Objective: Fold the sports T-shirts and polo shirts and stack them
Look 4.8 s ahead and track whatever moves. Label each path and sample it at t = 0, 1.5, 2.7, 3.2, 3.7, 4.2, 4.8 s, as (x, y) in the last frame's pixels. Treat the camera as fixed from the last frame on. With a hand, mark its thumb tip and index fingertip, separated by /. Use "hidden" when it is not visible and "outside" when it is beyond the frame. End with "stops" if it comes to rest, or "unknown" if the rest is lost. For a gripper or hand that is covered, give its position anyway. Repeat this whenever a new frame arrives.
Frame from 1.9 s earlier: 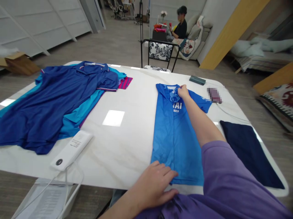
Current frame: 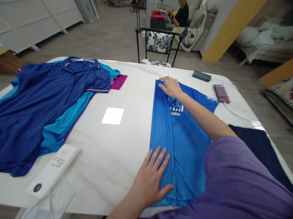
bright blue T-shirt with white print: (179, 135) (176, 151) (163, 143) (163, 139) (165, 137) (167, 154) (165, 169)
left hand: (172, 187)/(171, 156) outside (166, 192)/(170, 170) (162, 189)/(169, 166) (167, 189)/(171, 161) (159, 206)/(161, 172) (130, 218)/(148, 213)
right hand: (160, 85)/(160, 79) (213, 100)/(210, 100) (180, 94)/(178, 91) (178, 86)/(180, 86) (165, 93)/(164, 90) (166, 129)/(161, 115) outside/(170, 215)

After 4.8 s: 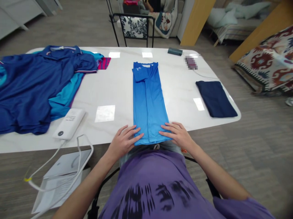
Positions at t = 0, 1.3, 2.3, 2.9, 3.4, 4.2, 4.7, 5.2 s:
bright blue T-shirt with white print: (149, 102) (149, 101) (248, 98) (214, 100) (219, 98) stops
dark blue polo shirt with striped trim: (34, 85) (34, 85) (34, 85) (34, 85) (34, 85) (40, 88) (36, 82) (74, 70)
left hand: (133, 140)/(144, 135) (139, 83)/(135, 81) (238, 63)/(229, 61) (219, 116)/(218, 104) (128, 89)/(122, 85) (35, 117)/(37, 117) outside outside
right hand: (170, 136)/(158, 132) (154, 82)/(156, 79) (274, 60)/(273, 57) (215, 89)/(214, 85) (177, 85)/(175, 81) (88, 75)/(89, 73) (91, 72)/(91, 72) (126, 45)/(126, 43)

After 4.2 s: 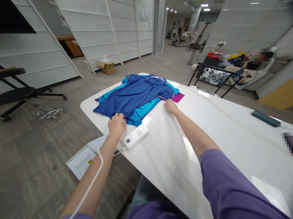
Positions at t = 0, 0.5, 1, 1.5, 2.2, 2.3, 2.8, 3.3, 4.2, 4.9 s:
dark blue polo shirt with striped trim: (133, 96) (134, 93) (159, 98) (212, 151) (208, 151) (209, 151) (214, 154) (212, 166) (192, 158) (193, 158)
left hand: (125, 119)/(125, 118) (124, 108)/(124, 107) (146, 104)/(146, 100) outside (173, 163)/(170, 159) (172, 154)/(169, 150) (156, 153)/(152, 148) unknown
right hand: (165, 103)/(165, 102) (167, 102)/(166, 101) (214, 98)/(215, 97) outside outside outside outside outside (268, 155)/(274, 153) (240, 130)/(246, 125)

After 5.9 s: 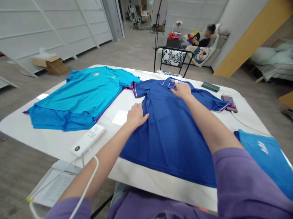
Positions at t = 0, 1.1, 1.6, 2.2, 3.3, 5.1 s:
dark blue polo shirt with striped trim: (174, 128) (163, 123) (183, 127) (183, 127) (169, 133) (158, 133)
left hand: (147, 113)/(142, 105) (123, 144)/(125, 144) (163, 165)/(169, 164) (161, 153)/(164, 136) (152, 172)/(156, 157) (141, 180)/(143, 174)
right hand: (171, 90)/(174, 89) (140, 73)/(141, 73) (186, 80)/(186, 79) (170, 93)/(171, 88) (217, 106)/(224, 108) (165, 88)/(168, 86)

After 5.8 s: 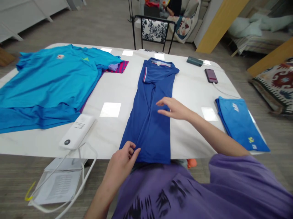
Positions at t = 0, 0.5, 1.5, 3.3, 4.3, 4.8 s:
dark blue polo shirt with striped trim: (152, 109) (157, 115) (166, 100) outside (256, 122) (256, 122)
left hand: (138, 148)/(135, 148) (123, 161)/(135, 151) (148, 74)/(145, 71) outside (138, 96)/(133, 92) (75, 105)/(71, 100)
right hand: (158, 112)/(154, 104) (173, 159)/(160, 152) (176, 74)/(177, 73) outside unknown

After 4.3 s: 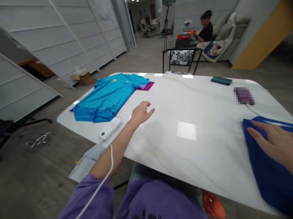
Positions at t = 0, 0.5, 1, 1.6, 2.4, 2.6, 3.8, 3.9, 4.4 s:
turquoise T-shirt with green logo: (110, 94) (110, 94) (106, 94) (104, 91) (169, 128) (173, 128) (170, 134) stops
left hand: (154, 109)/(151, 106) (114, 111)/(113, 107) (110, 105)/(110, 107) (108, 99)/(108, 100) (224, 193)/(218, 178) (196, 152)/(197, 142) (154, 133)/(153, 120) stops

